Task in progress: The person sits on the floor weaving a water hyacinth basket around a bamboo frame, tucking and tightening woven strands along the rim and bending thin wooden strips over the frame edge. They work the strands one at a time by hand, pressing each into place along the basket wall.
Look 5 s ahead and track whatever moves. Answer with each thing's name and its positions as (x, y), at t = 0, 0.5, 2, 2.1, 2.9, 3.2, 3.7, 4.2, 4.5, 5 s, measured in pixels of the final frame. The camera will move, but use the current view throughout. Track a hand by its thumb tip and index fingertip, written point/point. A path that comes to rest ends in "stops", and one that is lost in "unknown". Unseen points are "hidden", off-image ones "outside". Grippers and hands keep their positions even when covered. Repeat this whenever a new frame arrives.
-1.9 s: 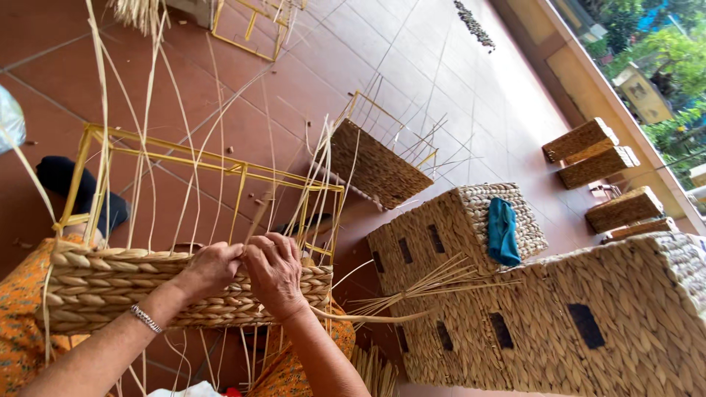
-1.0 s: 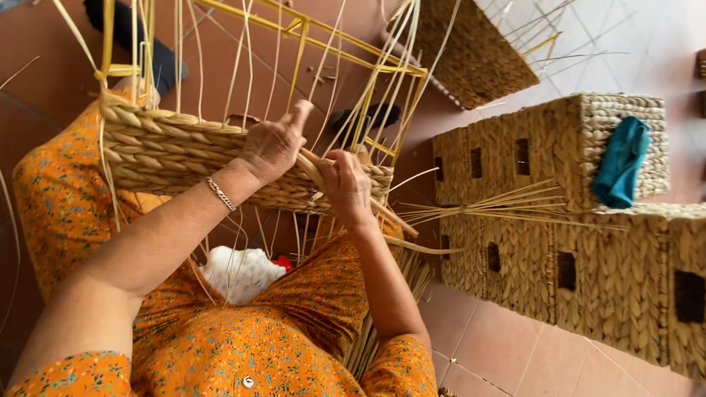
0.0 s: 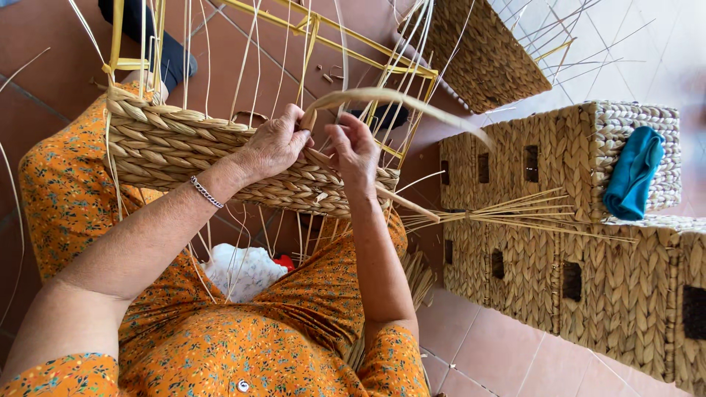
long water hyacinth strand: (397, 99) (517, 124) (470, 202) (456, 212) (355, 171) (359, 172) (389, 195) (400, 214) (395, 202) (355, 185)
short water hyacinth strand: (386, 193) (390, 213) (354, 183) (360, 187) (398, 156) (386, 121) (364, 104) (400, 160) (392, 162) (381, 184)
left hand: (307, 132)/(304, 123) (321, 143)/(322, 141) (323, 129)/(334, 126) (327, 139)/(335, 139) (320, 158)/(328, 148) (329, 150)/(326, 144) (329, 138)/(326, 130) (336, 151)/(335, 145) (327, 150)/(322, 149) (333, 125)/(347, 97)
right hand: (335, 130)/(339, 121) (329, 146)/(329, 135) (379, 176)/(395, 180) (363, 180)/(378, 179) (380, 145)/(388, 148) (381, 156)/(389, 158) (336, 149)/(335, 145) (341, 147)/(351, 147) (333, 147)/(351, 153) (351, 165)/(363, 169)

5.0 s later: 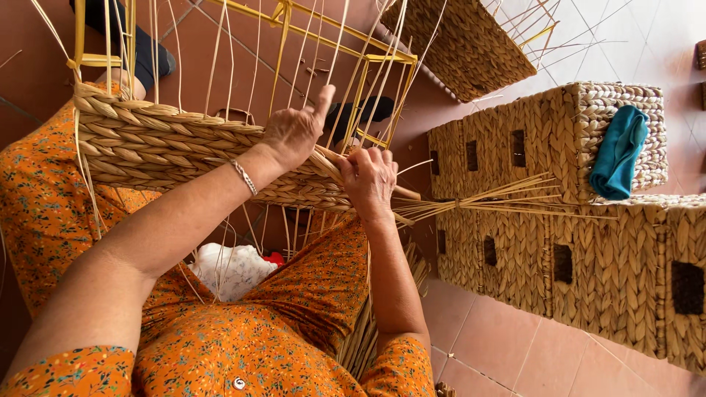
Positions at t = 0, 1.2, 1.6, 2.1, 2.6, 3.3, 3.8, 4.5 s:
partly woven basket on yellow frame: (232, 119) (226, 114) (226, 116) (222, 115) (221, 113) (217, 110) (217, 111) (222, 115)
long water hyacinth strand: (344, 179) (356, 60) (432, 118) (394, 167) (374, 165) (375, 162) (375, 163) (352, 156)
short water hyacinth strand: (370, 176) (371, 168) (374, 185) (360, 179) (352, 173) (336, 173) (339, 185) (340, 193)
left hand: (318, 118)/(330, 89) (318, 129)/(315, 117) (329, 139)/(328, 142) (325, 142)/(323, 137) (324, 120)/(335, 106) (322, 151)/(317, 141) (316, 153)/(321, 134) (315, 148)/(332, 116)
right hand: (338, 159)/(351, 162) (337, 130)/(344, 110) (346, 139)/(339, 129) (340, 147)/(358, 151) (366, 160)/(377, 160) (342, 176)/(349, 170) (357, 155)/(360, 144) (348, 154)/(349, 156)

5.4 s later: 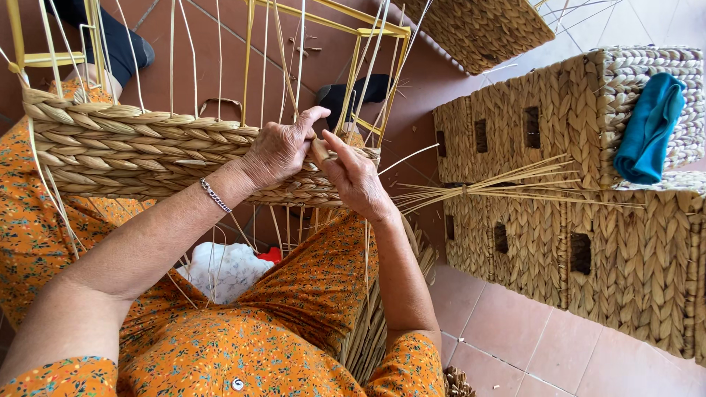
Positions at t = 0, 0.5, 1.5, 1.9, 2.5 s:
long water hyacinth strand: (347, 182) (384, 206) (410, 184) (411, 189) (416, 184)
short water hyacinth strand: (313, 149) (317, 156) (326, 171) (329, 172) (343, 176)
left hand: (311, 140)/(325, 106) (313, 146)/(323, 124) (305, 141)/(301, 122) (308, 128)/(308, 122) (318, 137)/(327, 134)
right hand: (324, 161)/(328, 132) (316, 166)/(316, 143) (342, 151)/(348, 151) (339, 152)/(360, 162) (353, 194)/(367, 181)

